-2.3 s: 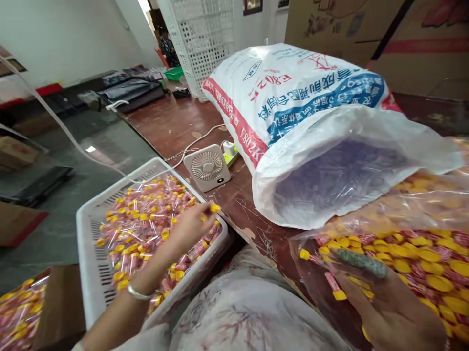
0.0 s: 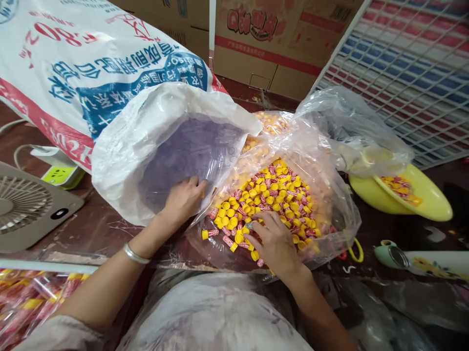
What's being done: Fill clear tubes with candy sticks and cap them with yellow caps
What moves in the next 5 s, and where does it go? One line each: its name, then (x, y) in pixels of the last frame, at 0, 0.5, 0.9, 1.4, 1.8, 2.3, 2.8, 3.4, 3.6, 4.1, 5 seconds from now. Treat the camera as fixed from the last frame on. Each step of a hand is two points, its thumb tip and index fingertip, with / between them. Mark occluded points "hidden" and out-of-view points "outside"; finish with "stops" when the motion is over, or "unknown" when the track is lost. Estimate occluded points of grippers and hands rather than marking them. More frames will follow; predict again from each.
clear candy tube with yellow cap: (213, 241) (204, 243) (209, 258) hidden hidden hidden hidden hidden hidden hidden hidden
yellow cap with candy stick: hidden (249, 229) (231, 248) hidden hidden hidden hidden hidden hidden hidden hidden
clear plastic tube: hidden (221, 233) (224, 249) hidden hidden hidden hidden hidden hidden hidden hidden
yellow cap with candy stick: hidden hidden hidden hidden hidden (244, 223) (228, 239) (155, 208) (184, 189) (197, 223) hidden
clear plastic tube: hidden hidden hidden hidden hidden hidden (217, 240) (151, 210) hidden hidden hidden
left hand: (195, 190)/(203, 188) (224, 243)/(228, 232) (229, 257)/(236, 243) unknown
right hand: (249, 230)/(249, 230) (260, 220)/(255, 221) (236, 243)/(247, 247) (234, 225)/(238, 227) (228, 222)/(227, 226) (248, 221)/(247, 218) (231, 236)/(235, 233) (246, 222)/(249, 226) (238, 227)/(234, 228) (244, 220)/(245, 218) (254, 224)/(259, 230)

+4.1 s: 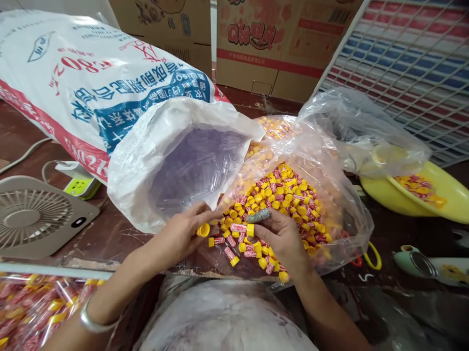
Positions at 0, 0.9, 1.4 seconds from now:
right hand: (249, 226)/(250, 224) (260, 230)/(265, 236) (251, 240)/(247, 240)

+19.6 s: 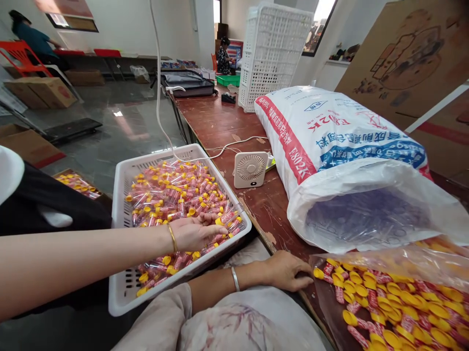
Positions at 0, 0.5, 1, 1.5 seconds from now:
clear candy tube with yellow cap: hidden hidden (291, 247) (326, 291)
left hand: (308, 284)/(315, 284) (196, 205)/(194, 202) (280, 225)/(280, 243) (335, 296)/(323, 287)

